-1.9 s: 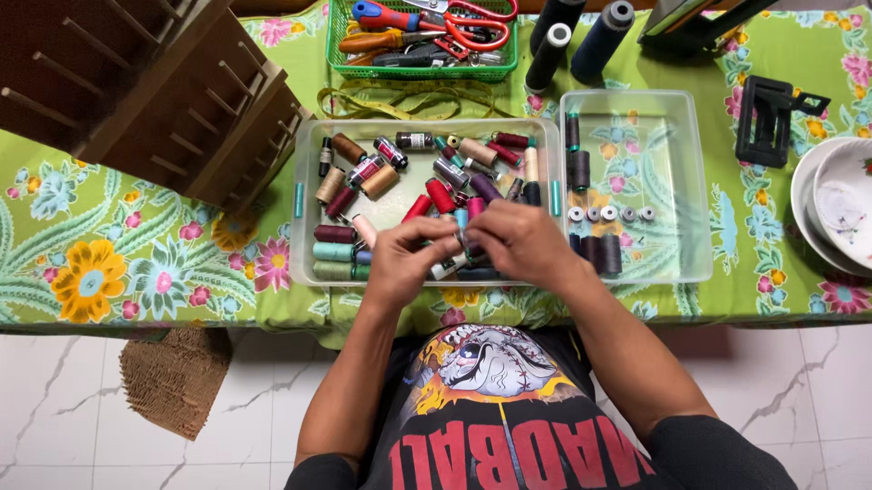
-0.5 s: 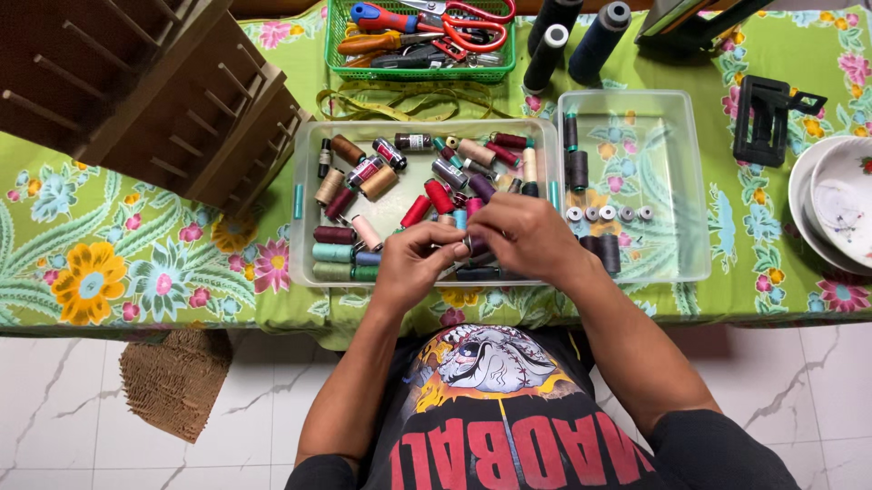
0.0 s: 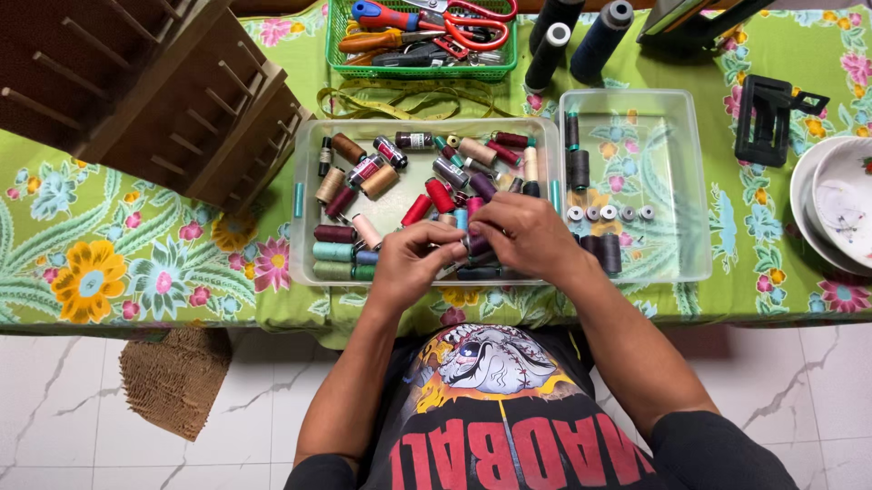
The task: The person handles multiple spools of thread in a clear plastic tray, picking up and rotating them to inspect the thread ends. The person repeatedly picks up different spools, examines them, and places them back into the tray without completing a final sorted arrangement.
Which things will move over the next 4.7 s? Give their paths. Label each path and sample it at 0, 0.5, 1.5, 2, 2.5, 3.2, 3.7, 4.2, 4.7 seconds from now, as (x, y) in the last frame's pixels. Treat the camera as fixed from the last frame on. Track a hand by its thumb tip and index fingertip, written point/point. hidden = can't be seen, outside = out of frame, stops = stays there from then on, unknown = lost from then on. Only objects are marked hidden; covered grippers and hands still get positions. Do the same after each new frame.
right hand: (474, 226)/(476, 221) (471, 230)/(470, 222) (470, 235)/(472, 231) (472, 241)/(472, 238) (470, 252)/(473, 246) (476, 231)/(479, 225) stops

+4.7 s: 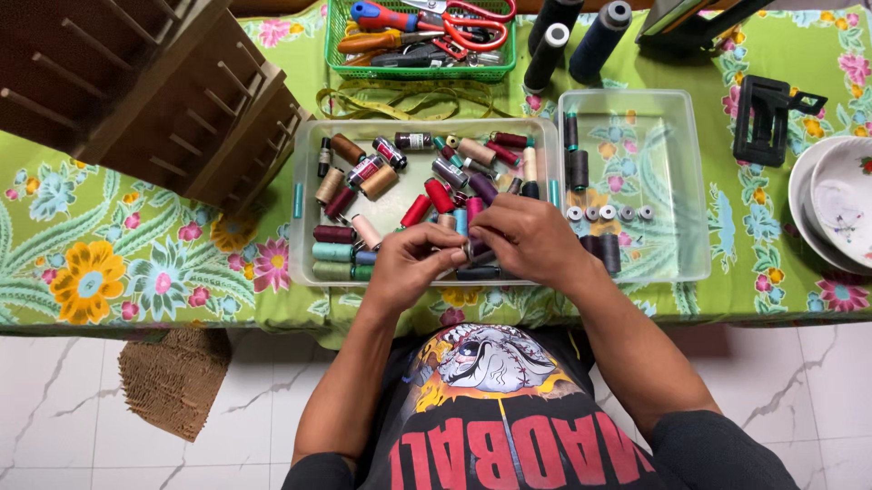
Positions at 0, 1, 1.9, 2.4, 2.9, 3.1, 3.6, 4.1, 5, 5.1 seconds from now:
small metal bobbin with thread: (467, 249) (464, 240) (460, 237) (452, 224) (462, 237) (464, 243) (459, 234) (455, 228) (461, 235) (456, 228)
left hand: (457, 253)/(460, 241) (456, 245)/(457, 234) (454, 243)/(455, 232) (445, 233)/(447, 222) (457, 245)/(457, 233) (457, 249)/(458, 237) (452, 239)/(452, 227) (450, 239)/(450, 225) (454, 240)/(455, 228) (451, 235)/(451, 222)
right hand: (473, 231)/(475, 226) (472, 235)/(474, 230) (474, 237)/(476, 232) (468, 254)/(470, 247) (471, 254)/(477, 246) (473, 230)/(476, 224) (472, 238)/(474, 235) (467, 249)/(476, 247) (474, 239)/(474, 233) (469, 251)/(476, 247)

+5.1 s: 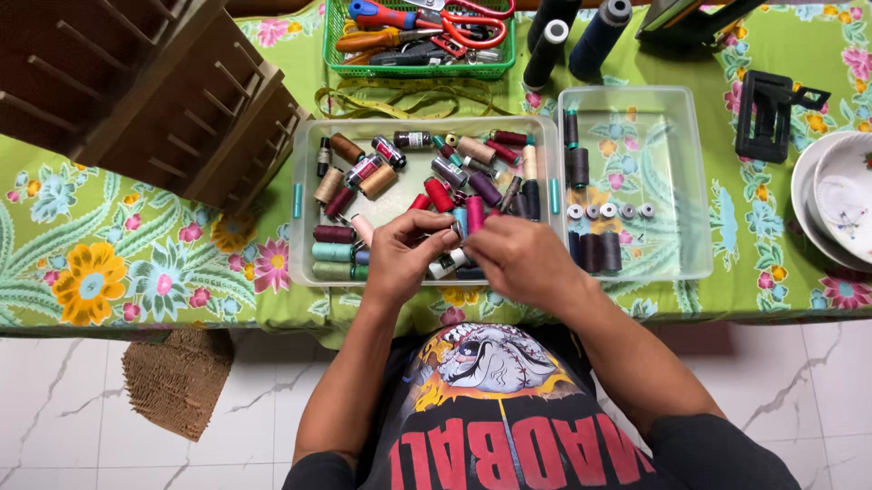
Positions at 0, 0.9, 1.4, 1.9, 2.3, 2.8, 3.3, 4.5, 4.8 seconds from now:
small metal bobbin with thread: (456, 229) (459, 229) (459, 232) (471, 247) (471, 248) (467, 240) (469, 248) (464, 234) (467, 239)
left hand: (452, 236)/(452, 222) (454, 238)/(453, 224) (455, 242)/(456, 230) (461, 252)/(463, 241) (461, 251)/(463, 240) (461, 247)/(462, 237) (461, 254)/(462, 242) (460, 236)/(457, 225) (465, 244)/(463, 233)
right hand: (470, 252)/(476, 248) (472, 248)/(477, 243) (474, 253)/(479, 251) (477, 240)/(479, 236) (480, 246)/(483, 242) (480, 255)/(485, 247) (475, 235)/(475, 229) (472, 251)/(480, 246) (474, 247)/(484, 241)

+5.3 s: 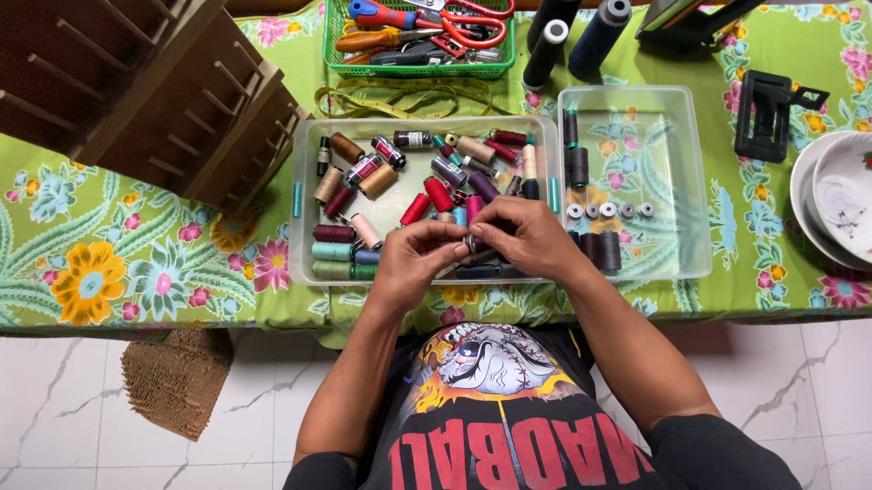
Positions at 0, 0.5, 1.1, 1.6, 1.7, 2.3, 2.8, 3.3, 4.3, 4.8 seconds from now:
small metal bobbin with thread: (469, 242) (457, 228) (468, 241) (466, 240) (461, 235) (462, 236) (457, 229) (474, 246) (469, 232) (480, 246)
left hand: (461, 248)/(463, 232) (450, 233)/(450, 219) (464, 249)/(465, 235) (460, 250)/(459, 224) (456, 243)/(455, 222) (458, 240)/(458, 225) (453, 237)/(453, 222) (463, 249)/(464, 233) stops
right hand: (474, 230)/(475, 225) (469, 239)/(469, 231) (471, 246)/(480, 240) (474, 230)/(477, 223) (471, 232)/(473, 228) (472, 232)/(479, 225) (469, 256)/(471, 246) (477, 230)/(477, 222) stops

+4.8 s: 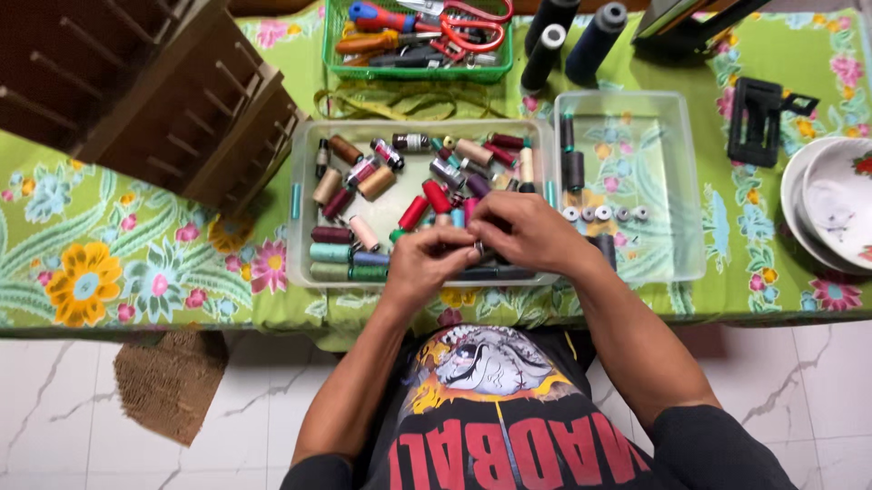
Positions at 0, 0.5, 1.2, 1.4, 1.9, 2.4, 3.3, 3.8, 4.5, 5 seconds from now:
small metal bobbin with thread: (480, 249) (464, 231) (468, 228) (470, 235) (468, 233) (483, 247) (482, 247) (469, 234) (471, 238) (475, 240)
right hand: (477, 234)/(480, 226) (471, 253)/(473, 245) (478, 230)/(482, 223) (478, 238)/(480, 230) (478, 250)/(483, 241) (479, 230)/(483, 222) (478, 239)/(479, 233) (481, 252)/(483, 246) (476, 257)/(478, 249) (482, 239)/(483, 233)

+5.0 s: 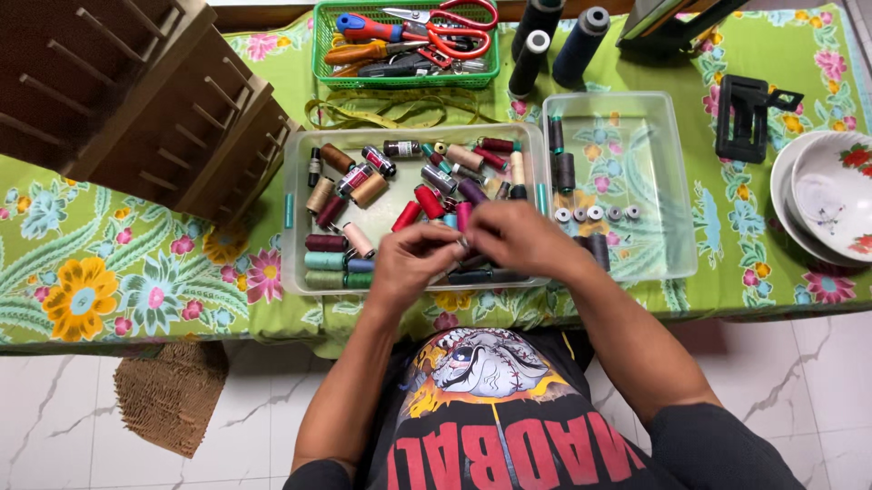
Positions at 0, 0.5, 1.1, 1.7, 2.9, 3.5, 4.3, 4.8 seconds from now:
right hand: (470, 241)/(471, 235) (467, 254)/(466, 244) (467, 264)/(467, 257) (468, 250)/(475, 242) (471, 237)/(475, 230) (470, 263)/(475, 257) (469, 232)/(474, 226) (467, 260)/(467, 252)

